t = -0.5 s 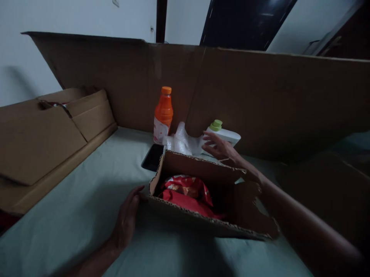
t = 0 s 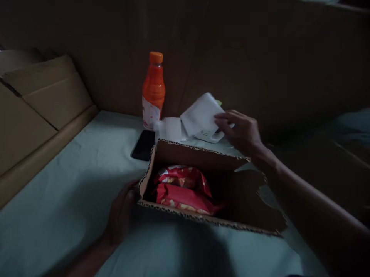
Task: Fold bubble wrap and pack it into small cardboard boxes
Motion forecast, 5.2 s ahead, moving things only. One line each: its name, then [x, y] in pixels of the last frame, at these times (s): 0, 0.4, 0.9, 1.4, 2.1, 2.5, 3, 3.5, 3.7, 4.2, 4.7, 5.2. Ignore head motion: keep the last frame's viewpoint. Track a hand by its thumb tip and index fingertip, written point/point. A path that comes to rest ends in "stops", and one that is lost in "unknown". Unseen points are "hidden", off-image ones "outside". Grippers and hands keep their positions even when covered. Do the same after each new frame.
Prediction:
small cardboard box with red snack bags: [205, 189] [183, 180] [190, 186] [186, 169] [190, 184] stops
bubble wrap sheet: [201, 117] [268, 197] [262, 241] [262, 241] [247, 212] [267, 255] [245, 237] [247, 239] [241, 250] [234, 243] [228, 252] [223, 257]
left hand: [132, 191]/[137, 181] [127, 190]/[135, 185] [139, 208]/[142, 193] unknown
right hand: [215, 119]/[211, 118] [288, 247]/[273, 235] [235, 239]/[233, 217] [212, 199]/[211, 192] [246, 217]/[241, 212] [258, 260]/[254, 258] [244, 248]/[243, 232] outside/[234, 275] outside outside outside outside

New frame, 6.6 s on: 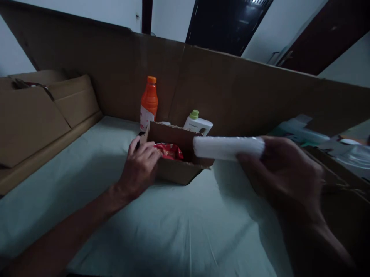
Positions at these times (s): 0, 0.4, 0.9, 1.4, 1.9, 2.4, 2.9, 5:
small cardboard box with red snack bags: [173, 155] [170, 154] [170, 153] [204, 159] [197, 192] [216, 205] [244, 217] hidden
bubble wrap sheet: [227, 148] [190, 154] [208, 174] [208, 174] [208, 174] [208, 174] [208, 174] hidden
left hand: [156, 157]/[163, 155] [152, 162]/[161, 164] [143, 163]/[141, 143] [171, 177]/[165, 150] [169, 271]/[167, 221] [180, 237]/[186, 211] [195, 198]/[191, 171] [161, 250]/[173, 207]
right hand: [234, 153]/[241, 144] [193, 151]/[194, 152] [220, 151]/[219, 151] [211, 179]/[215, 178] [228, 198]/[226, 183] [216, 274]/[225, 229] [249, 269]/[253, 242] unknown

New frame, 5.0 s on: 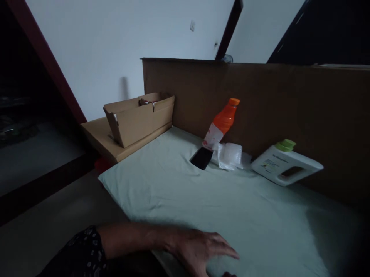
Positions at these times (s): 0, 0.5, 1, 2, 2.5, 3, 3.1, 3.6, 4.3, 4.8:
small cardboard box with white product carton: [132, 123] [132, 122] [182, 190] [264, 238] [252, 223] [249, 224] [248, 224] [216, 206] [244, 223] [231, 211]
bubble wrap sheet: [230, 154] [230, 154] [230, 154] [230, 154] [230, 154] [329, 184] [343, 222] outside stops
bubble wrap sheet: hidden hidden hidden hidden hidden [229, 157] [229, 157] [229, 157] [232, 156] outside
left hand: outside/[241, 255] [127, 115]/[127, 113] [149, 181]/[149, 185] [204, 234]/[205, 198] [202, 219]/[202, 191] unknown

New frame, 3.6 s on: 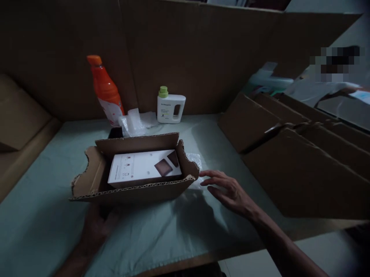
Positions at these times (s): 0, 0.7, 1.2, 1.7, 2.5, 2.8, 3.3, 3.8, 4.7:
small cardboard box with white product carton: [139, 173] [157, 171] [145, 171] [143, 170] [169, 143] [150, 128] stops
bubble wrap sheet: [133, 122] [133, 120] [206, 152] [201, 161] [211, 185] [211, 185] [209, 167] [211, 165] [153, 205]
left hand: [118, 203]/[112, 194] [117, 201]/[118, 188] [118, 203]/[112, 195] [118, 202]/[111, 190] [145, 165]/[141, 148] [137, 148]/[132, 137] [134, 203]/[132, 184] [152, 211]/[157, 199] [152, 201]/[154, 195]
right hand: [208, 186]/[201, 188] [137, 116]/[138, 115] [205, 175]/[197, 180] [210, 187]/[201, 189] [183, 161]/[185, 158] [169, 145]/[170, 139] [211, 190]/[207, 178] [204, 184]/[200, 179] [198, 201]/[186, 194]

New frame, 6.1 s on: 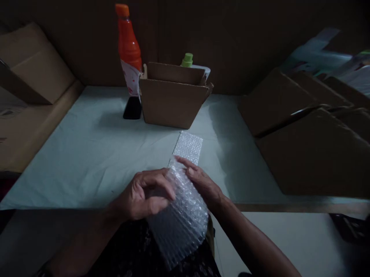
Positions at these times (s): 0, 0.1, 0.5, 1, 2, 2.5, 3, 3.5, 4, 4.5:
bubble wrap sheet: [188, 146] [188, 146] [188, 146] [188, 146] [194, 143] [191, 144] [186, 152] [186, 149] [187, 160] [181, 166]
bubble wrap sheet: [179, 214] [179, 211] [179, 182] [180, 179] [186, 165] [185, 163] [184, 171] [183, 166] [186, 168] [181, 167]
left hand: [169, 199]/[171, 200] [173, 201]/[175, 203] [169, 195]/[173, 189] [172, 194]/[173, 190] [170, 186]/[178, 177] [171, 188]/[181, 176] [174, 176]/[180, 172] [178, 175]/[181, 165] [175, 167]/[177, 158] [179, 173]/[180, 163]
right hand: [185, 167]/[172, 158] [183, 164]/[178, 149] [183, 151]/[182, 142] [182, 153]/[181, 143] [191, 171]/[189, 158] [192, 190]/[187, 184] [200, 182]/[197, 179] [191, 178]/[185, 172] [191, 178]/[190, 168] [187, 173]/[184, 168]

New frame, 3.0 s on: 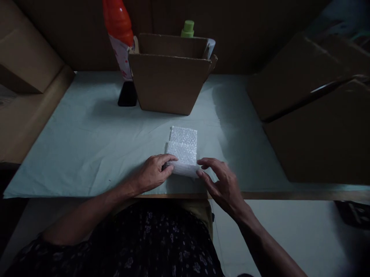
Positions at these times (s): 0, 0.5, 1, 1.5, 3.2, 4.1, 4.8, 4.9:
small cardboard box with white product carton: [171, 75] [171, 75] [171, 75] [171, 75] [180, 106] [175, 108] [175, 106] [173, 105]
bubble wrap sheet: [183, 138] [184, 136] [185, 147] [178, 154] [192, 17] [136, 90] stops
bubble wrap sheet: [182, 159] [181, 155] [185, 157] [178, 155] [193, 23] [137, 91] stops
left hand: [172, 165]/[178, 161] [176, 164]/[180, 154] [174, 156]/[176, 146] [176, 161]/[179, 152] [133, 107]/[142, 101] [132, 110]/[134, 91] [129, 115]/[116, 95] [133, 119]/[126, 100]
right hand: [199, 171]/[197, 168] [190, 166]/[184, 161] [190, 166]/[189, 157] [185, 162]/[183, 156] [201, 29]/[179, 10] [137, 81]/[133, 89] unknown

